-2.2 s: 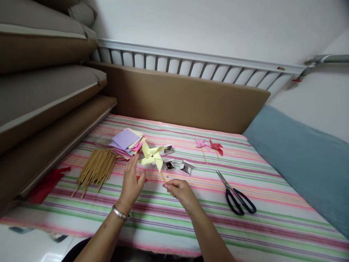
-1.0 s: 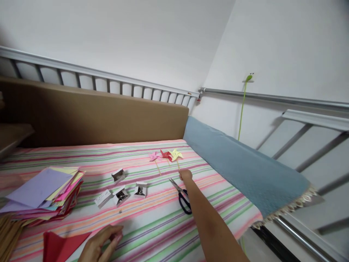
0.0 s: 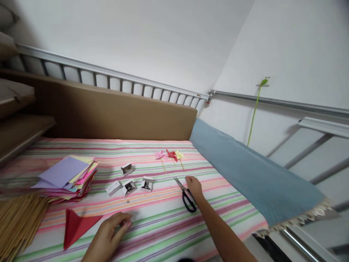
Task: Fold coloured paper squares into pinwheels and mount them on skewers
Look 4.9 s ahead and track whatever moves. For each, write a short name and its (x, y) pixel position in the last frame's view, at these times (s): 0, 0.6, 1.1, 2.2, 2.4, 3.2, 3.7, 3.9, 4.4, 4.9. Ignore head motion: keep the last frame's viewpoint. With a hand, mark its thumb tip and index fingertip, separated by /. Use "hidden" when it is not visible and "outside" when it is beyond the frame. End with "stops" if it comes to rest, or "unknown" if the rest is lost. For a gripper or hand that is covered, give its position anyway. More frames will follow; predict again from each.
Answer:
black-handled scissors: (186, 195) (185, 211) (169, 235) outside outside stops
purple paper square: (64, 171) (64, 171) (64, 171) (64, 171) (64, 171) (64, 171) (70, 169) (69, 169) (67, 163) (125, 199)
left hand: (131, 224)/(133, 219) outside outside outside outside (60, 190)/(68, 181) (67, 183)/(66, 181) (72, 180)/(65, 172) (59, 171)/(64, 166) (113, 210)/(125, 202)
right hand: (185, 178)/(186, 179) (181, 203)/(184, 197) (167, 230)/(168, 212) outside (111, 235)/(106, 229) (112, 227)/(105, 223) (112, 225)/(107, 221) (110, 227)/(105, 224) (111, 225)/(106, 222) (136, 190)/(132, 192)

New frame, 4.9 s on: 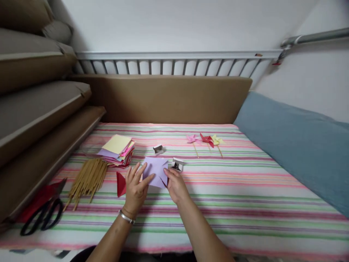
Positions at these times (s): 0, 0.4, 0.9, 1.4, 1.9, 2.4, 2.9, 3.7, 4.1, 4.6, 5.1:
purple paper square: (156, 172) (153, 173) (150, 178) (139, 169) (141, 171) (143, 172) (149, 173) (153, 180) (156, 177) (138, 170) (140, 171)
left hand: (147, 178)/(156, 174) (138, 167)/(147, 168) (150, 175)/(152, 172) (139, 168)/(140, 165) (141, 169)/(140, 165) (144, 172)/(143, 168) (149, 173)/(148, 172) (154, 181)/(151, 175) (154, 179)/(154, 179) (136, 169)/(135, 169) (139, 171)/(138, 173)
right hand: (165, 166)/(162, 167) (162, 169)/(163, 173) (158, 171)/(159, 174) (146, 190)/(139, 179) (147, 187)/(140, 182) (146, 185)/(143, 186) (153, 177)/(153, 178) (156, 177)/(161, 162) (156, 176)/(162, 162) (151, 184)/(148, 171) (147, 185)/(143, 184)

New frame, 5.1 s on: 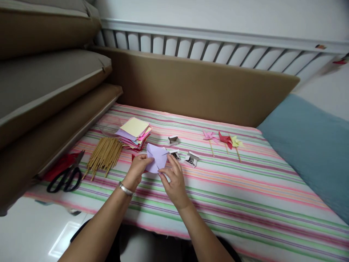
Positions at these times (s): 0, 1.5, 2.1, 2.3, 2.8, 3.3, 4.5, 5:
purple paper square: (156, 159) (169, 176) (172, 169) (171, 169) (161, 161) (158, 161) (163, 169) (164, 171)
left hand: (155, 158)/(154, 159) (167, 176)/(165, 178) (171, 173)/(170, 170) (172, 169)/(172, 168) (162, 160)/(161, 160) (158, 160)/(157, 159) (167, 172)/(167, 171) (167, 174)/(168, 172)
right hand: (162, 173)/(159, 172) (170, 175)/(172, 154) (174, 166)/(179, 153) (172, 167)/(177, 153) (173, 167)/(174, 155) (168, 172)/(164, 171) (168, 171)/(166, 173) (168, 172)/(167, 170)

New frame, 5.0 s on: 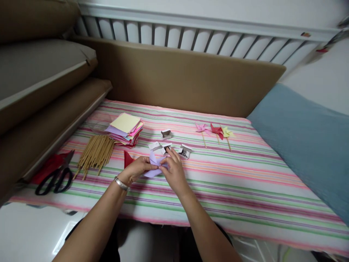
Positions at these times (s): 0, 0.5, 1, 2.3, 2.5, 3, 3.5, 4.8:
purple paper square: (156, 164) (161, 172) (165, 164) (140, 200) (133, 228) (153, 251) (165, 260) (151, 243)
left hand: (159, 168)/(161, 165) (157, 174)/(159, 175) (162, 162)/(158, 150) (140, 197)/(135, 199) (132, 226)/(130, 222) (155, 248)/(154, 239) outside/(165, 250) (149, 257)/(151, 243)
right hand: (161, 166)/(160, 164) (164, 172)/(157, 160) (166, 164)/(167, 153) (158, 237)/(148, 216) (150, 261)/(139, 242) outside outside (172, 235)/(178, 205)

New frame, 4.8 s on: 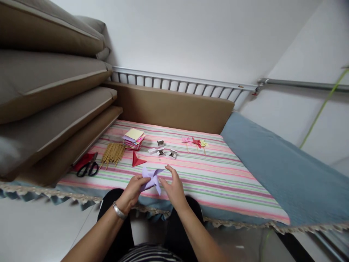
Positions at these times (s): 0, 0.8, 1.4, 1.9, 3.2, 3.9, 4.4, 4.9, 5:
purple paper square: (152, 179) (151, 147) (150, 148) (154, 150) (156, 152) stops
small metal thumbtack: (160, 159) (159, 160) (159, 161) (159, 151) (158, 153) stops
left hand: (152, 178)/(152, 178) (151, 147)/(150, 148) (150, 147)/(149, 148) (154, 150)/(154, 150) (158, 152)/(158, 151) stops
right hand: (161, 178)/(165, 167) (160, 159)/(160, 160) (160, 162)/(160, 163) (162, 153)/(160, 154) stops

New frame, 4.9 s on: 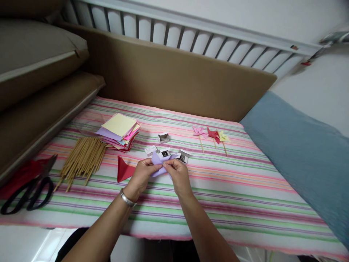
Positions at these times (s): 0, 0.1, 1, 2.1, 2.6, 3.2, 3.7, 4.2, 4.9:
purple paper square: (160, 164) (160, 163) (159, 163) (127, 198) outside outside (125, 242) (167, 168) (168, 173)
small metal thumbtack: (163, 164) (163, 165) (162, 164) (130, 198) hidden hidden hidden hidden hidden
wooden skewer: hidden hidden hidden hidden hidden (97, 164) (150, 190) (171, 157) (169, 166)
left hand: (164, 165)/(164, 161) (164, 165)/(163, 161) (163, 164)/(163, 160) (128, 200)/(128, 196) outside outside (121, 241)/(119, 233) (166, 168)/(165, 167) (164, 172)/(165, 171)
right hand: (163, 163)/(164, 164) (164, 163)/(165, 165) (163, 163)/(165, 163) (135, 196)/(147, 165) unknown

